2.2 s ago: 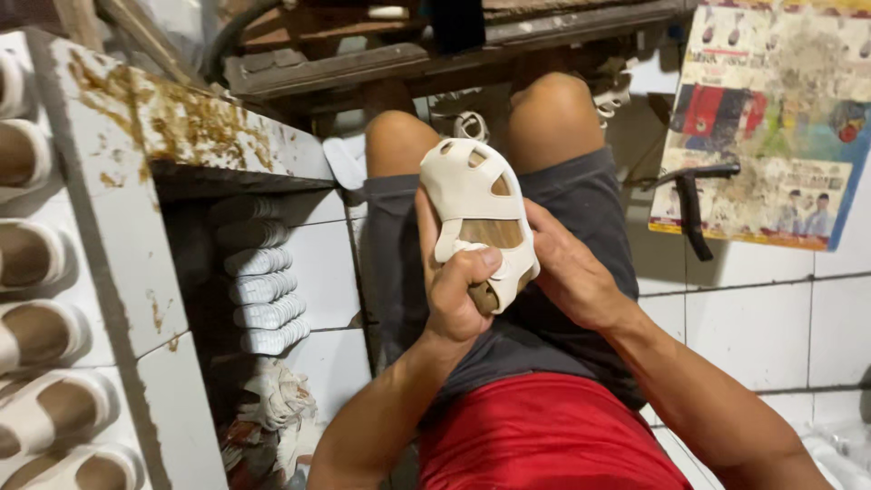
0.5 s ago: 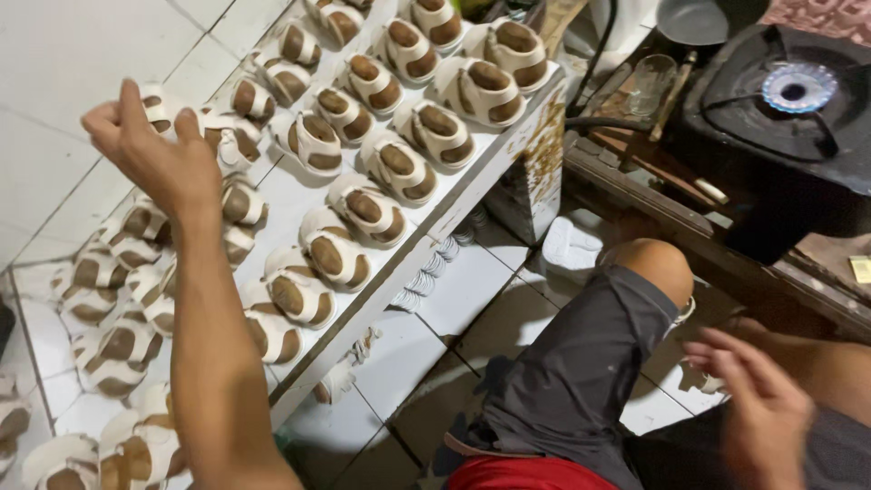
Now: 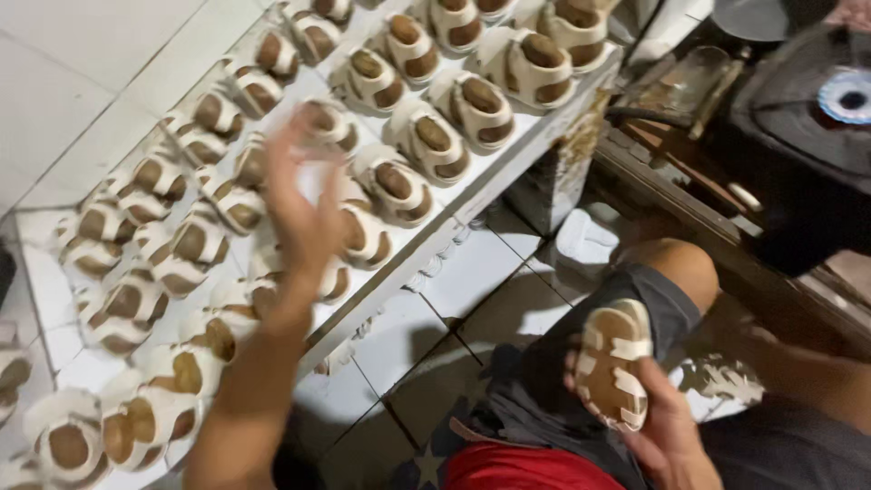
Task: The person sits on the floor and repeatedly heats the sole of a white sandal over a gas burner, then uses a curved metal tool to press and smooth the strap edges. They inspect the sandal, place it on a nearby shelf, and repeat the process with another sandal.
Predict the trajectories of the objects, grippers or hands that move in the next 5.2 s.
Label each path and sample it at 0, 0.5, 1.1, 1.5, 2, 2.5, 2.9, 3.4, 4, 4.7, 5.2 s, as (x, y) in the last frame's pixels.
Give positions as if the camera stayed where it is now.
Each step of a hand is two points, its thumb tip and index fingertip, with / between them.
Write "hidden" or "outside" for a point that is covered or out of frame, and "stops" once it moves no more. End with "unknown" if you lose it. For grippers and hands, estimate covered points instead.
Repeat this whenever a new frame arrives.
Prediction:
white sandal upper on a brown last: (612, 365) outside outside outside outside outside outside outside outside outside outside
white rubber sole: (588, 238) (588, 238) (588, 238) (588, 251) (595, 213) outside (806, 134) outside outside outside (797, 98)
left hand: (335, 163)/(304, 120) (326, 91)/(326, 97) (581, 251)/(572, 251) (571, 262)/(564, 264) (602, 230)/(600, 229) outside (787, 159)/(799, 114) outside outside outside (812, 91)/(778, 77)
right hand: (641, 349)/(599, 328) outside outside outside outside outside outside outside outside outside outside

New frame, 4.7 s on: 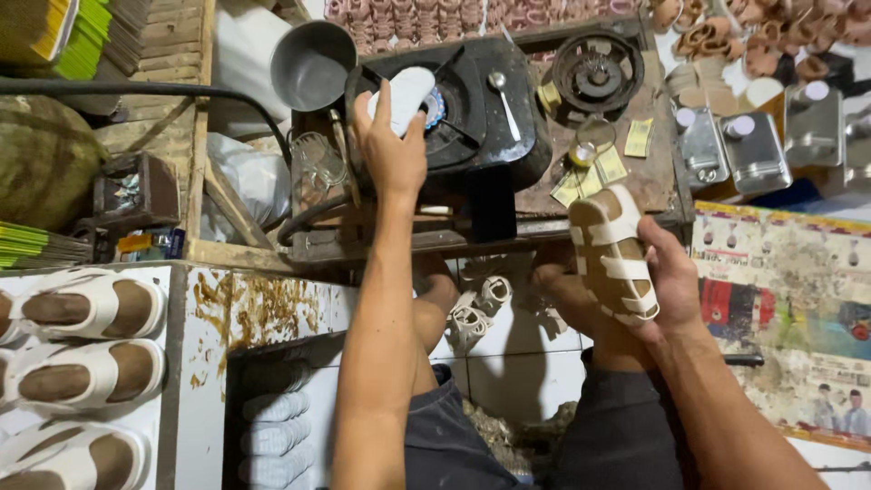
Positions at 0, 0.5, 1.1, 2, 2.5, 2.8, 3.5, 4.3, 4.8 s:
white sandal upper on a brown last: (614, 255) (418, 89) (379, 43) (353, 43) (469, 125) (623, 310) (561, 427) (552, 429) (550, 479)
white rubber sole: (404, 99) (361, 153) (366, 142) (389, 164) (375, 152) (460, 257) (522, 385) (520, 390) (519, 431)
left hand: (420, 115)/(379, 76) (359, 147)/(337, 143) (370, 153)/(355, 131) (371, 147)/(359, 133) (318, 140)/(342, 109) (395, 242)/(434, 196) (495, 412)/(516, 355) (495, 415)/(514, 366) (489, 457)/(512, 401)
right hand: (648, 217)/(598, 218) (411, 87)/(422, 72) (372, 52)/(389, 31) (357, 64)/(377, 47) (471, 90)/(463, 92) (678, 279)/(590, 267) (535, 469)/(586, 389) (529, 473)/(579, 397) outside/(578, 453)

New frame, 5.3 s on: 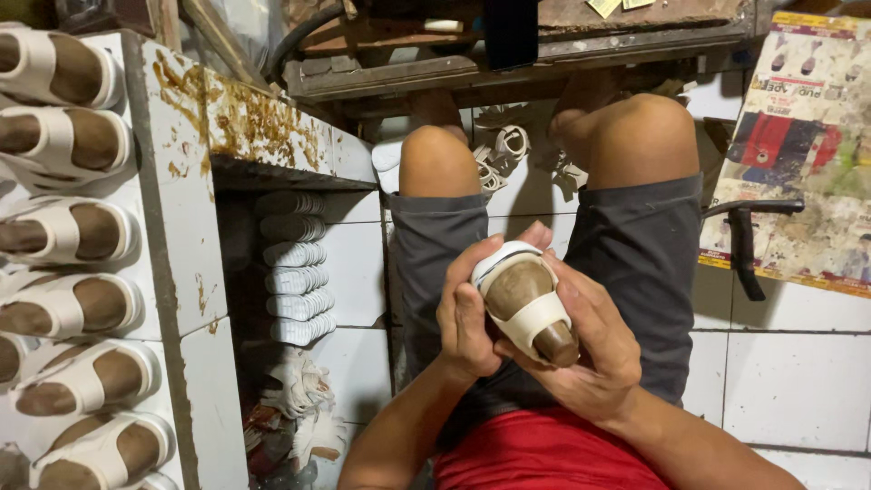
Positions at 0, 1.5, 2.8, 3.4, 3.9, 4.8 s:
white sandal upper on a brown last: (527, 306) (527, 312) (547, 317) (620, 336) (587, 393) (570, 397)
white rubber sole: (502, 263) (497, 273) (518, 287) (595, 297) (575, 343) (556, 358)
left hand: (463, 290)/(497, 241) (461, 304)/(495, 257) (462, 287)/(474, 224) (538, 367)/(568, 289) (539, 347)/(580, 330) (546, 389)/(559, 354)
right hand: (497, 348)/(562, 283) (501, 353)/(553, 278) (522, 355)/(572, 291) (621, 363)/(628, 318) (604, 400)/(627, 338) (570, 404)/(597, 349)

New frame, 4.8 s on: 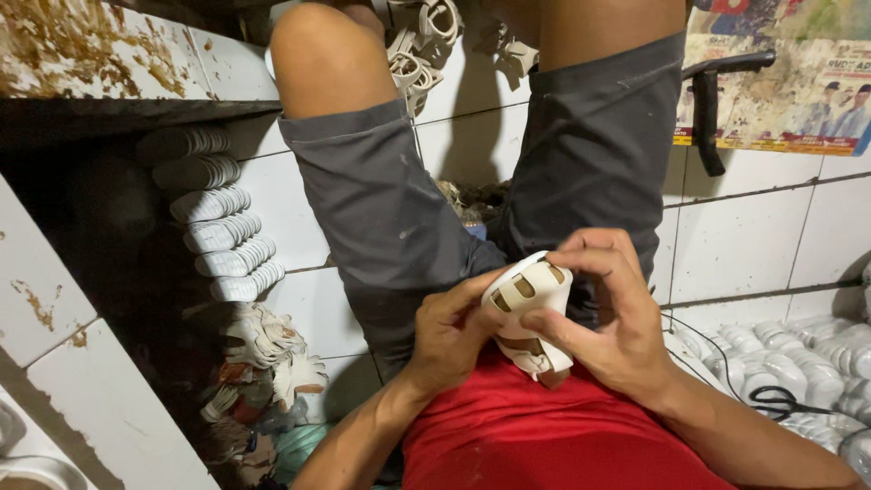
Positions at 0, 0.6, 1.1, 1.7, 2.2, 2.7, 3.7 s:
white sandal upper on a brown last: (531, 316) (454, 240) (449, 194) (491, 74) (474, 74) outside (480, 148)
white rubber sole: (512, 276) (486, 196) (483, 153) (539, 76) (523, 73) (491, 30) (524, 127)
left hand: (504, 313)/(515, 271) (435, 213)/(432, 142) (432, 175)/(423, 63) (520, 137)/outside (501, 132)/(433, 1) (497, 62)/outside (428, 172)/(401, 38)
right hand: (531, 321)/(555, 260) (540, 271)/(550, 176) (491, 268)/(471, 171) (562, 94)/(594, 7) (553, 109)/outside (538, 46)/outside (508, 211)/(504, 128)

